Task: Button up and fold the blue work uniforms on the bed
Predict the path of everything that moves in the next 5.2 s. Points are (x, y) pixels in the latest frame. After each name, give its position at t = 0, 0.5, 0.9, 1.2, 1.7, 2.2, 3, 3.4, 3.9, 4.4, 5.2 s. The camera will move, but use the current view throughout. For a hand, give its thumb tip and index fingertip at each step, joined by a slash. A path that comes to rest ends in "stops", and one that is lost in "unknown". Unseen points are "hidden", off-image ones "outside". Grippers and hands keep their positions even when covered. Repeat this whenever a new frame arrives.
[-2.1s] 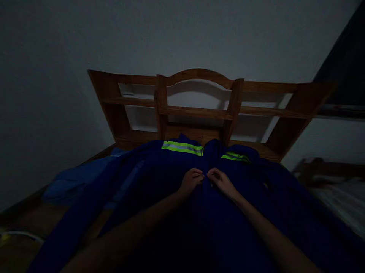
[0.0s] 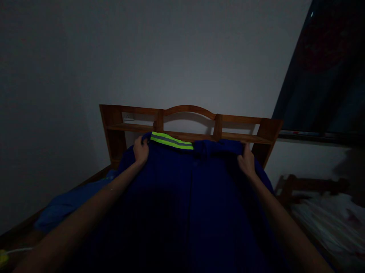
dark blue work jacket with reflective stripes: (192, 206) (188, 209) (188, 212) (187, 210) (187, 214) (186, 214) (187, 214) stops
left hand: (148, 139)/(147, 137) (162, 169)/(160, 167) (185, 195)/(185, 194) (185, 197)/(185, 197) (185, 199)/(184, 198) (182, 200)/(184, 199) (186, 198)/(187, 198) (188, 194)/(187, 197) (189, 197)/(186, 197) stops
right hand: (240, 156)/(240, 143) (234, 182)/(231, 171) (195, 197)/(192, 198) (195, 202)/(191, 203) (194, 204)/(187, 203) (193, 201)/(186, 198) (192, 198)/(191, 196) (193, 196)/(192, 197) (192, 200)/(191, 198) stops

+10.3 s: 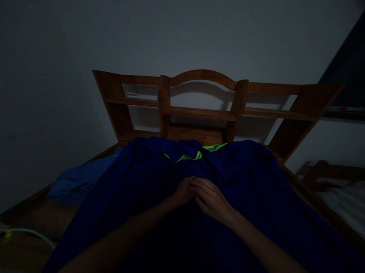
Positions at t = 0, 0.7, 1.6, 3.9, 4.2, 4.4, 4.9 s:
dark blue work jacket with reflective stripes: (201, 198) (200, 198) (201, 198) (195, 208) (192, 222) (189, 229) (194, 225)
left hand: (198, 186)/(202, 185) (198, 185)/(203, 184) (196, 184)/(201, 186) (198, 177)/(196, 185) (196, 226)/(196, 225) (199, 244)/(199, 226) (193, 228)/(197, 221)
right hand: (198, 196)/(188, 190) (198, 194)/(188, 185) (198, 194)/(190, 180) unknown

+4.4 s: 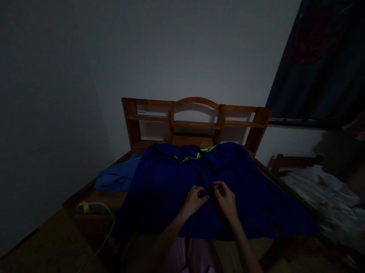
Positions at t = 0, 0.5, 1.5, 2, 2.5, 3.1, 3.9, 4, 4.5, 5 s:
left hand: (207, 196)/(205, 189) (202, 192)/(204, 188) (207, 186)/(207, 186) (206, 185)/(207, 187) (207, 188)/(207, 187) (205, 187)/(207, 188) (204, 184)/(203, 184) (204, 185)/(203, 184) (206, 188)/(206, 186) (209, 190)/(207, 186)
right hand: (217, 187)/(214, 184) (211, 194)/(207, 192) (210, 189)/(208, 183) (212, 188)/(209, 185) (212, 188)/(209, 185) (211, 188)/(209, 189) (210, 190)/(207, 184) (210, 190)/(208, 184) (211, 189)/(211, 191) (211, 186)/(211, 190)

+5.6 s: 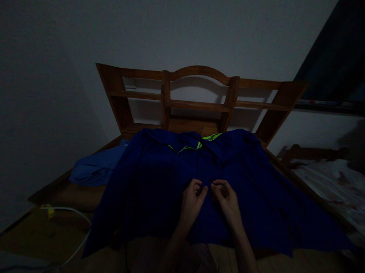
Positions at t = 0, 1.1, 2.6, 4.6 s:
left hand: (206, 187)/(204, 187) (197, 230)/(200, 234) (205, 237)/(210, 240) (201, 238)/(203, 243)
right hand: (214, 186)/(213, 184) (213, 243)/(207, 235) (214, 239)/(213, 237) (213, 244)/(210, 242)

